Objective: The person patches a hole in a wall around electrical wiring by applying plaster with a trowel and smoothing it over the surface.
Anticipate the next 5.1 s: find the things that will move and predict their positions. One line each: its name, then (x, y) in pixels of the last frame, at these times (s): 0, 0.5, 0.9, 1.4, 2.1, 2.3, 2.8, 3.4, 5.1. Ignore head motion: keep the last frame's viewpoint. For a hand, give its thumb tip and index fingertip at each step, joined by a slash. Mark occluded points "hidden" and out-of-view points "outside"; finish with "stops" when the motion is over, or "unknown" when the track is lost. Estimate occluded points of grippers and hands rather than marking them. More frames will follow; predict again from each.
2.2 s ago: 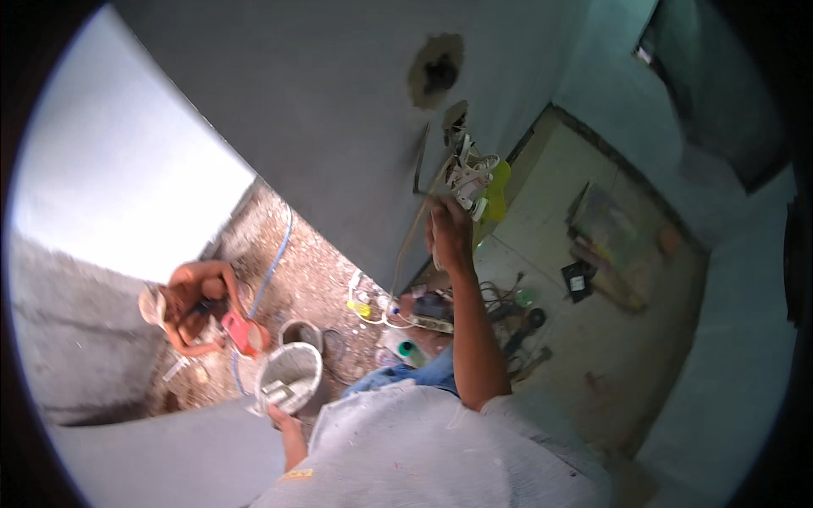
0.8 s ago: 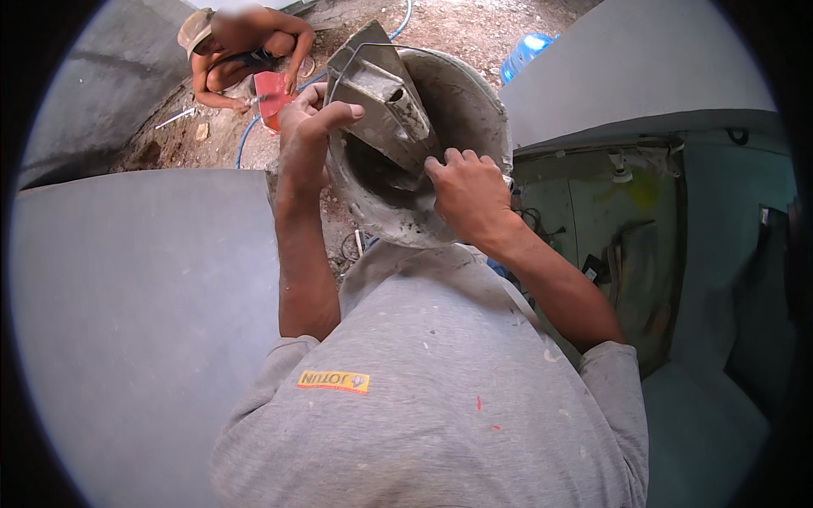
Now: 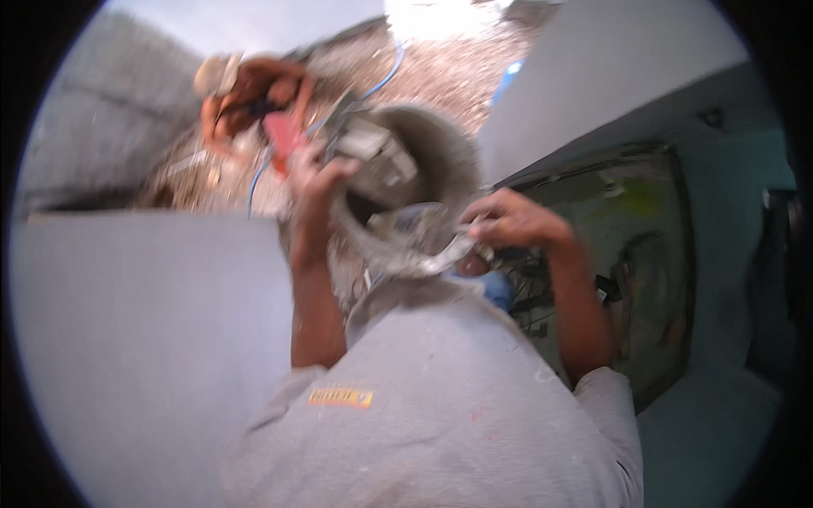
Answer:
metal pointed trowel: (413, 226) (512, 233) (571, 163) (583, 138) (584, 135) (582, 146) (593, 135) (585, 153) (584, 142)
plaster bucket with a float inside: (404, 188) (349, 219) (337, 252) (322, 266) (329, 254) (330, 255) (324, 254) hidden hidden
left hand: (337, 167)/(333, 145) (311, 224)/(313, 213) (303, 258)/(304, 250) (289, 277)/(290, 271) (294, 268)/(296, 261) stops
right hand: (471, 234)/(464, 229) (528, 262)/(516, 256) (575, 195)/(567, 187) (575, 172)/(580, 165) (577, 170)/(579, 164) (578, 178)/(573, 171) (588, 168)/(582, 161) (587, 179)/(573, 169) (577, 170)/(570, 166)

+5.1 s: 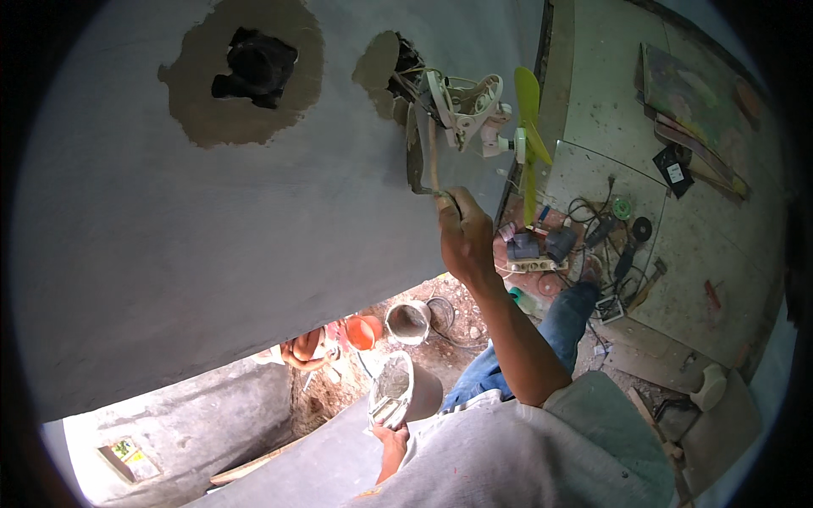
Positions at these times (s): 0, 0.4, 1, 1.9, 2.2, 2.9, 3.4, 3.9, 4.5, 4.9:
metal pointed trowel: (415, 165) (410, 159) (389, 155) (415, 159) (410, 149) (431, 155) (453, 61) (441, 56) (433, 50) (567, 210)
right hand: (444, 203)/(441, 201) (438, 193)/(436, 192) (419, 197)/(418, 194) (443, 196)/(439, 200) (437, 189)/(436, 188) (459, 199)/(462, 191) (413, 102)/(413, 101) (412, 104)/(421, 103) (408, 99)/(418, 100) (531, 236)/(547, 228)

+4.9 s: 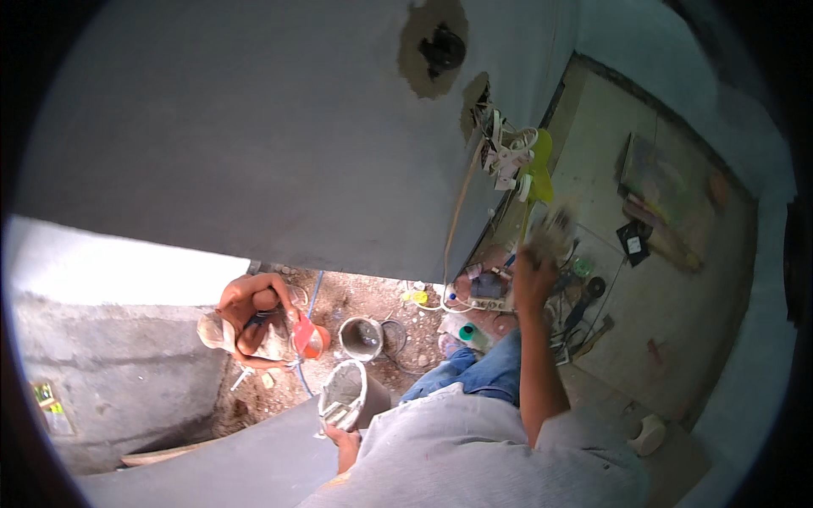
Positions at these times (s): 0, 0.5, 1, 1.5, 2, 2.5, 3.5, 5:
metal pointed trowel: (551, 234) (446, 339) (496, 306) (459, 339) (486, 206) (470, 177) (496, 227) (464, 195)
plaster bucket with a float inside: hidden (352, 377) (352, 387) (352, 390) (353, 389) (354, 393) (354, 388) (354, 397)
right hand: (522, 247)/(533, 247) (446, 363)/(452, 359) (497, 337)/(498, 331) (461, 363)/(467, 363) (493, 260)/(490, 248) (476, 232)/(476, 219) (515, 264)/(486, 269) (473, 242)/(476, 235)

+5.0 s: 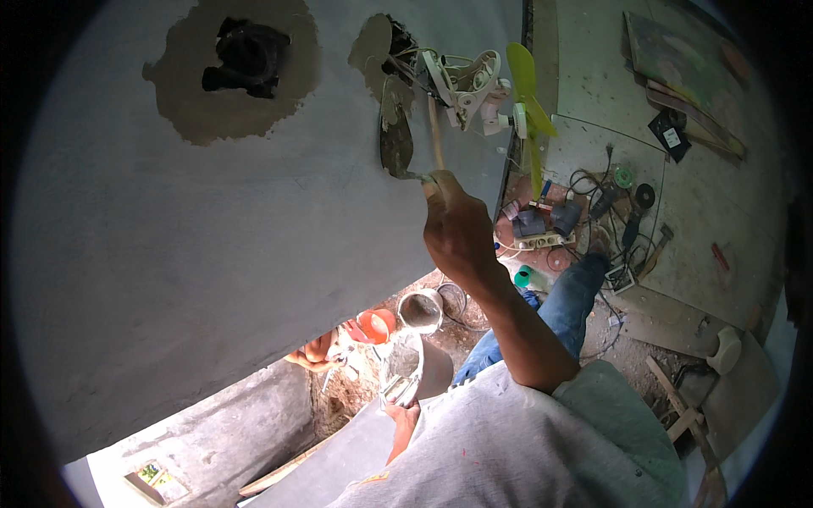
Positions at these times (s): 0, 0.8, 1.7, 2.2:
metal pointed trowel: (396, 146) (411, 137) (431, 151) (397, 140)
right hand: (427, 193)/(430, 183) (443, 178)/(448, 172) (465, 188)/(461, 188) (426, 180)/(423, 179)

